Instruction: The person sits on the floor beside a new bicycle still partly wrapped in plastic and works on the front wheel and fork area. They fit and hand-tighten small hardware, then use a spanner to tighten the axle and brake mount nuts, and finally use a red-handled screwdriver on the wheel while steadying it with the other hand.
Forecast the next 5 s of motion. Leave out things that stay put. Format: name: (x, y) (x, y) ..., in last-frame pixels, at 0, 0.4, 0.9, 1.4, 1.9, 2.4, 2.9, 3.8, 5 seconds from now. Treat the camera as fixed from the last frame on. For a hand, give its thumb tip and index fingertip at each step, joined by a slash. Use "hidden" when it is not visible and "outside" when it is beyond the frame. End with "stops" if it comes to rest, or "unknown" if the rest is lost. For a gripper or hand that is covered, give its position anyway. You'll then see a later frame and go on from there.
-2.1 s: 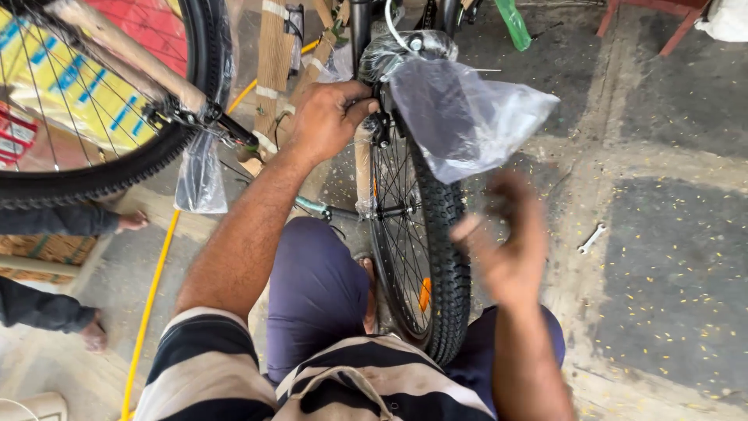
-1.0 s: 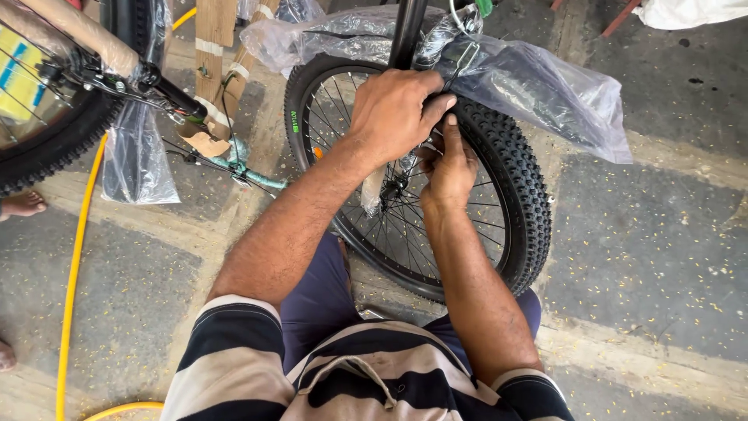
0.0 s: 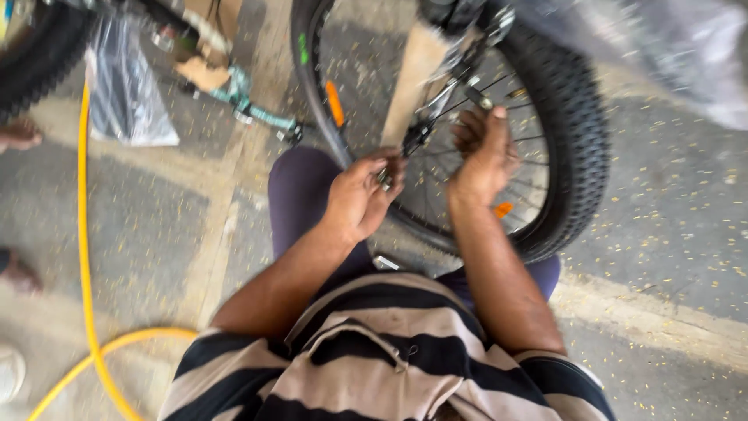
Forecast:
bicycle front wheel with fork: (444, 123) (444, 123) (444, 123) (444, 123) (444, 123) (444, 123) (444, 123) (438, 110) (414, 116)
plastic-wrapped mudguard: (608, 41) (608, 41) (608, 41) (608, 41) (608, 41) (608, 41) (608, 41) outside outside
black brake pad: (477, 97) (442, 163) (424, 172) (424, 179) (421, 177) (420, 172) (443, 144) (489, 50) (461, 71)
small silver nut: (382, 178) (395, 175) (400, 163) (398, 165) hidden hidden hidden hidden hidden
small metal washer: (386, 185) (401, 167) (400, 177) hidden hidden hidden hidden hidden hidden
left hand: (381, 161)/(396, 150) (397, 156)/(415, 135) (396, 166)/(414, 136) (399, 169)/(415, 148) (413, 180)/(428, 149) (409, 166)/(416, 140) (437, 155)/(436, 133) (394, 176)/(401, 160) (344, 172)/(353, 165)
right hand: (501, 107)/(481, 111) (464, 160)/(456, 174) (433, 165)/(445, 188) (437, 164)/(437, 190) (428, 167)/(432, 193) (437, 158)/(426, 176) (450, 145)/(455, 131) (492, 56)/(510, 36) (473, 62)/(480, 34)

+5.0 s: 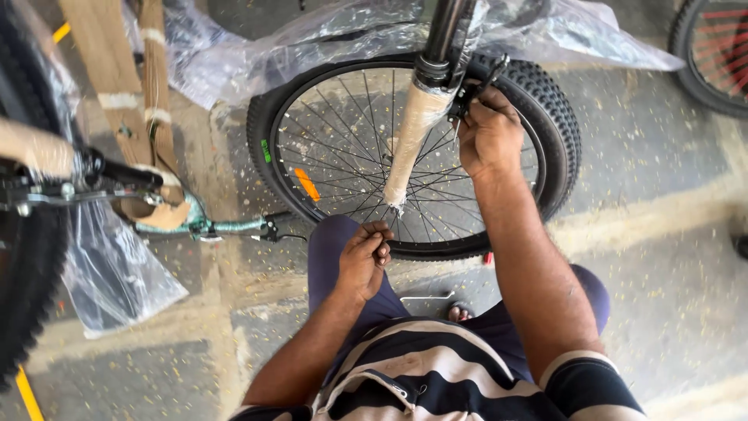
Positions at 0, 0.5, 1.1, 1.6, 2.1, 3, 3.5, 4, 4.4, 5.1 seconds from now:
left hand: (381, 230)/(386, 220) (372, 220)/(378, 213) (406, 70)/(417, 82) (423, 62)/(434, 74) (366, 156)/(371, 142) (497, 76)/(469, 64) (496, 67)/(469, 61) stops
right hand: (469, 95)/(470, 74) (471, 91)/(473, 78) (468, 98)/(470, 85) (469, 93)/(468, 78) (474, 94)/(477, 83) (467, 96)/(468, 85) (462, 102)/(464, 90) (466, 106)/(464, 105) (469, 90)/(449, 98) (472, 92)/(454, 94)

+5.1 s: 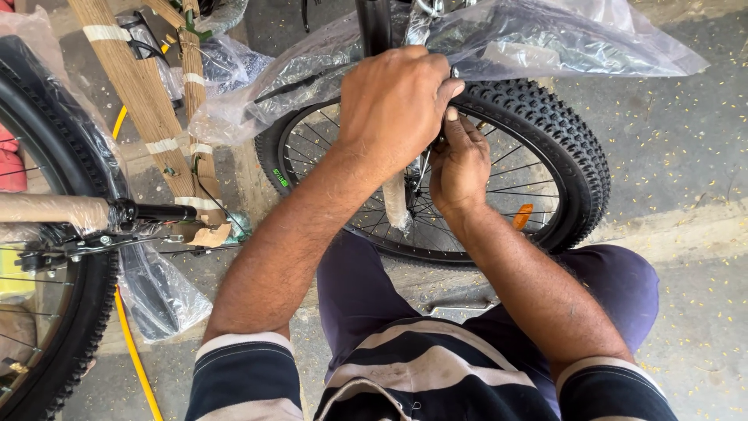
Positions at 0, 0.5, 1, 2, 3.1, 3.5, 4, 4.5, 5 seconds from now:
small silver nut: hidden hidden hidden (369, 238) (379, 244) (375, 244) (378, 238) (392, 234) (404, 234)
left hand: (460, 86)/(435, 86) (459, 90)/(433, 93) (464, 96)/(432, 91) (325, 237)/(384, 213) (353, 232)/(395, 220) (351, 232)/(390, 220) (350, 228)/(395, 212) (345, 228)/(412, 202) (357, 226)/(421, 205)
right hand: (455, 111)/(437, 114) (451, 107)/(438, 117) (458, 106)/(440, 113) (397, 264)/(381, 253) (444, 123)/(442, 121) (462, 130)/(446, 119) (442, 171)/(431, 161) (405, 250)/(395, 239) (418, 242)/(405, 230)

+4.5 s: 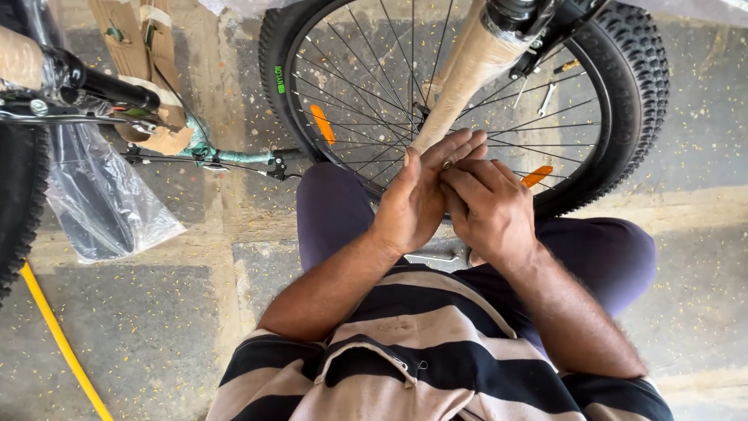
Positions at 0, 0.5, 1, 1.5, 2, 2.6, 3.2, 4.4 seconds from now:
small silver nut: (445, 167) (455, 169) hidden hidden hidden (562, 108) (527, 70) hidden
left hand: (403, 150)/(472, 136) (411, 151)/(475, 141) (455, 124)/(452, 98) (506, 69)/outside (514, 70)/outside (503, 73)/(490, 2) stops
right hand: (448, 187)/(446, 173) (466, 181)/(460, 165) (554, 68)/(559, 58) (538, 48)/(544, 34) (537, 49)/(544, 39) (564, 120)/(580, 100) (547, 94)/(533, 80) (531, 71)/(536, 71)

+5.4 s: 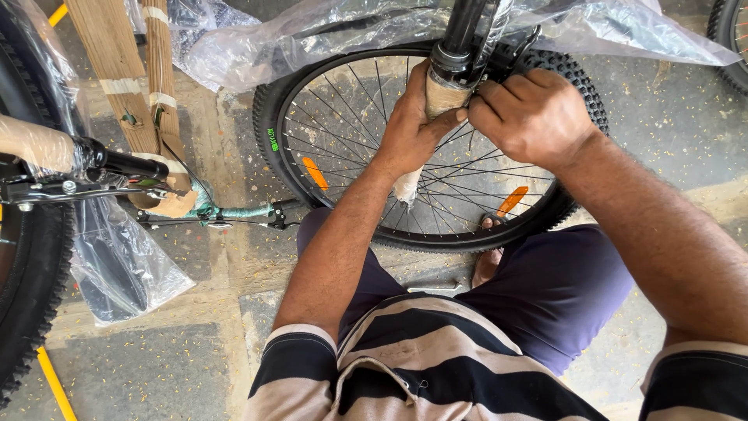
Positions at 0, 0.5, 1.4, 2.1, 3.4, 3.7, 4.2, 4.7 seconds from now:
left hand: (467, 113)/(445, 59) (464, 114)/(443, 61) (463, 112)/(441, 58) (462, 112)/(442, 56) (458, 112)/(441, 59) (457, 108)/(435, 47) (454, 114)/(437, 60) (454, 113)/(439, 62)
right hand: (476, 105)/(486, 105) (483, 107)/(485, 103) (470, 111)/(488, 112) (480, 111)/(482, 108) (479, 110)/(480, 107) (483, 118)/(470, 106) (481, 112)/(487, 112) (481, 105)/(487, 107)

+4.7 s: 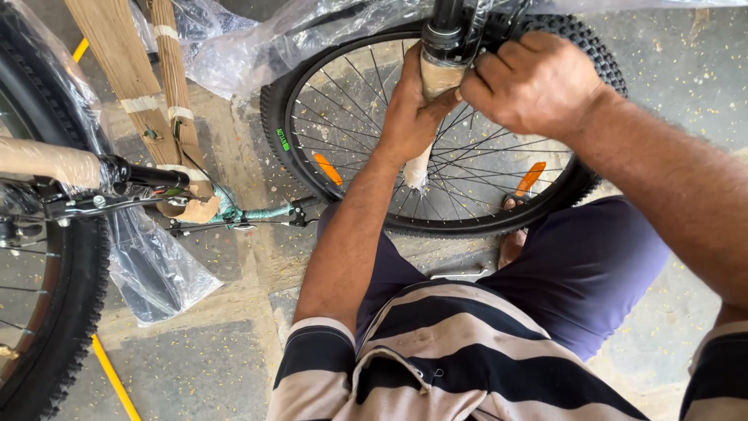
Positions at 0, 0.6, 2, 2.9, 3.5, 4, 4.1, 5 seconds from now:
bicycle front wheel with fork: (438, 129) (438, 129) (459, 138) (477, 118) (442, 131) (438, 137) stops
plastic-wrapped mudguard: (339, 26) (339, 26) (425, 9) (367, 24) outside outside stops
L-shaped silver socket spanner: (457, 272) (457, 272) hidden (490, 244) outside (559, 71) (569, 55) (531, 77)
left hand: (460, 92)/(439, 40) (405, 44)/(429, 58) (396, 28)/(428, 78) (435, 39)/(466, 56) (463, 39)/(497, 43) stops
right hand: (485, 80)/(491, 81) (650, 135)/(673, 135) (535, 184)/(544, 184) (523, 179)/(529, 182) (723, 191)/(722, 184) (566, 112)/(557, 84) (562, 109)/(555, 84) (543, 96)/(556, 99)

